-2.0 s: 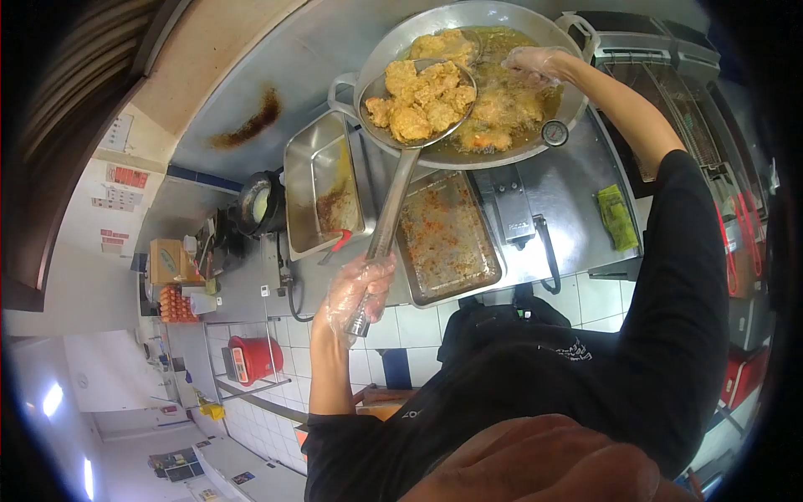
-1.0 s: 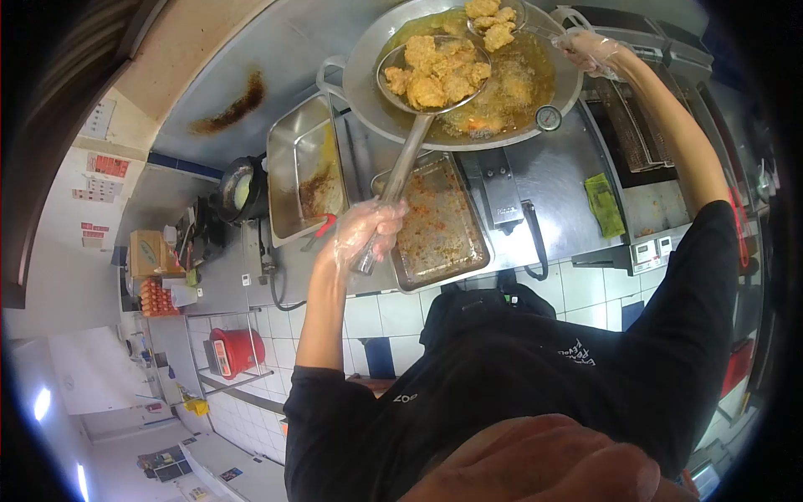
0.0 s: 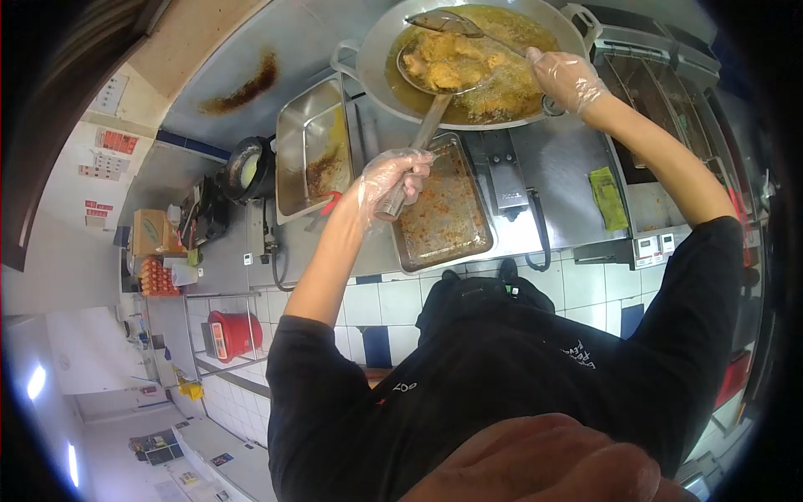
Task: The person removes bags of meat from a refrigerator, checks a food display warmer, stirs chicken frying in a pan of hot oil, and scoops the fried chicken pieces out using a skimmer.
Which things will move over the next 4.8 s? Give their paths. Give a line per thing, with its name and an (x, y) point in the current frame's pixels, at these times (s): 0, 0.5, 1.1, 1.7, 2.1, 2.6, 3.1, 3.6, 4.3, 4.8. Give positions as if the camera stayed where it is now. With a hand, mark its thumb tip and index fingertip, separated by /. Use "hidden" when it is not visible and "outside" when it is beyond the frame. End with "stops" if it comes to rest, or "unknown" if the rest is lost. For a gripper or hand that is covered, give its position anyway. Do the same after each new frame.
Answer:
large metal skimmer with thick handle: (443, 98) (447, 91) (424, 85) (417, 88) (436, 94) (446, 89) (442, 94) (447, 92) (429, 71) (412, 50)
small wire mesh strainer: (449, 24) (537, 15) (496, 51) (472, 16) (505, 12) (480, 11) (460, 18) (543, 30) (515, 67) (470, 63)
pile of fried chicken pieces: (449, 61) (460, 49) (442, 42) (433, 43) (447, 50) (455, 45) (448, 55) (456, 51) (440, 31) (422, 10)
left hand: (428, 156)/(431, 158) (422, 173)/(428, 174) (385, 183)/(386, 180) (388, 197)/(389, 191) (407, 192)/(408, 191) (432, 163)/(436, 164) (434, 152)/(438, 160) (441, 145)/(435, 148) (413, 133)/(415, 138) (396, 113)/(398, 117)
right hand: (544, 66)/(543, 58) (594, 51)/(595, 48) (538, 61)/(540, 67) (521, 46)/(524, 51) (552, 33)/(558, 44) (547, 53)/(549, 47) (560, 63)/(561, 58) (602, 67)/(607, 71) (578, 73)/(574, 72) (544, 62)/(538, 61)

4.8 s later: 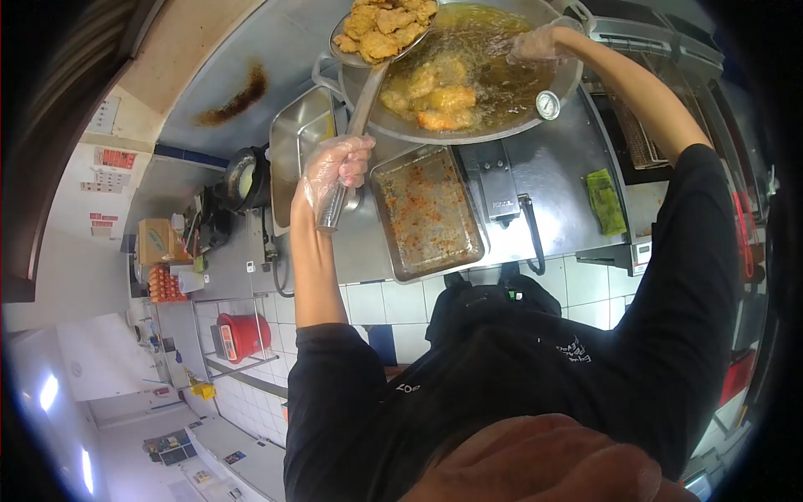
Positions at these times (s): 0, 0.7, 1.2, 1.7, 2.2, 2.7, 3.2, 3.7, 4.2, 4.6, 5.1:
large metal skimmer with thick handle: (378, 70) (383, 72) (399, 75) (420, 91) (424, 93) (433, 95) (430, 104) (431, 103) (432, 100) (409, 108) (409, 108)
small wire mesh strainer: (452, 69) (436, 76) (506, 69) (505, 25) (446, 23) (459, 26) (453, 28) (486, 12) (468, 17) (339, 95) (261, 169)
pile of fried chicken pieces: (384, 25) (390, 29) (409, 32) (430, 48) (432, 48) (435, 48) (433, 51) (434, 50) (435, 51) (423, 59) (423, 59)
left hand: (364, 141)/(368, 144) (368, 136)/(369, 142) (382, 136)/(385, 139) (403, 149)/(406, 153) (398, 131)/(399, 139) (415, 137)/(415, 143) (408, 177)/(421, 187) (394, 181)/(420, 187) (383, 186)/(422, 199) (294, 251)/(315, 259) (250, 285)/(262, 287)
right hand: (532, 63)/(525, 62) (520, 50)/(538, 53) (594, 53)/(617, 65) (604, 26)/(624, 37) (536, 19)/(550, 23) (511, 19)/(518, 10) (518, 44)/(526, 38) (565, 40)/(565, 39) (553, 43)/(565, 55) (442, 49)/(450, 59) (290, 176)/(294, 166)

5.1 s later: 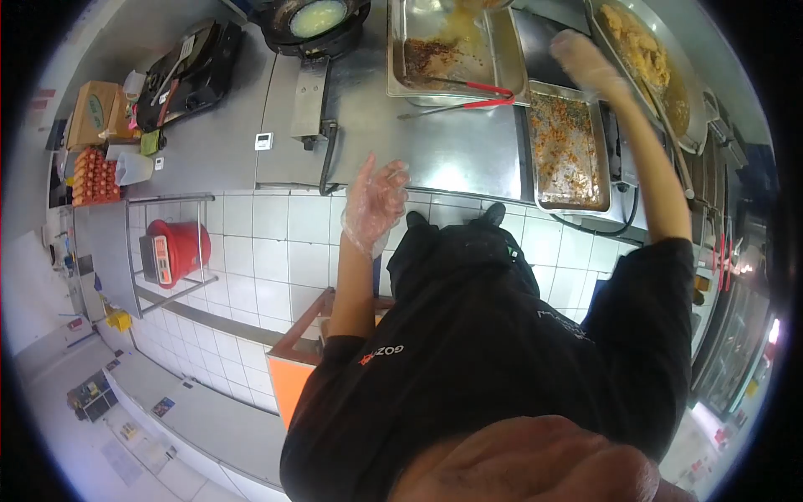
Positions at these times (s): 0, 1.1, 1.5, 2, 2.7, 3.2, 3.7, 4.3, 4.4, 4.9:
large metal skimmer with thick handle: (649, 90) (649, 90) (649, 90) (649, 90) (651, 90) (657, 91) (660, 84) (679, 82) (680, 81) (684, 77)
small wire mesh strainer: (483, 4) outside outside (677, 28) (750, 149) (725, 133) (717, 130) (709, 126) (702, 121) (681, 97)
pile of fried chicken pieces: (636, 46) (636, 46) (636, 46) (636, 46) (651, 56) (656, 59) (655, 57) (667, 54) (668, 52) (676, 51)
left hand: (371, 156)/(403, 165) (517, 163)/(518, 173) (562, 83)/(569, 87) (626, 127)/(635, 140) (667, 117)/(672, 131) (671, 133)/(669, 132) (672, 121)/(667, 120) (699, 131)/(694, 130) (701, 130)/(696, 129) (704, 119)/(702, 121)
right hand: (556, 48)/(555, 41) (550, 66)/(541, 72) (564, 90)/(552, 92) (653, 96)/(637, 99) (721, 184)/(716, 181) (710, 181)/(711, 175) (735, 186)/(735, 190) (728, 169)/(725, 171) (725, 162)/(720, 161) (708, 134)/(700, 125)

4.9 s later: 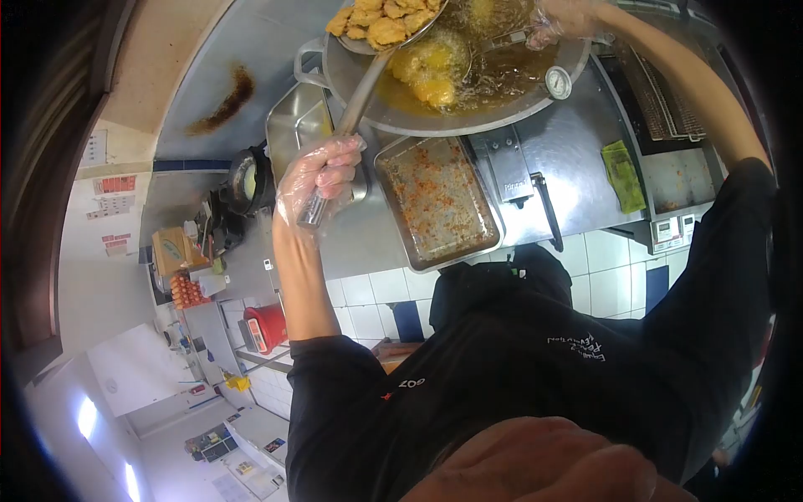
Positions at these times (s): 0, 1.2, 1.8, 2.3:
large metal skimmer with thick handle: (383, 56) (418, 74) (419, 88) (409, 96)
small wire mesh strainer: (445, 58) (418, 25) hidden hidden
pile of fried chicken pieces: (383, 19) (416, 38) (417, 48) (401, 55)
left hand: (347, 140)/(351, 142) (397, 145)/(404, 148) (391, 168)/(421, 172) (353, 264)/(383, 258)
right hand: (544, 49)/(534, 45) outside outside (534, 21)/outside

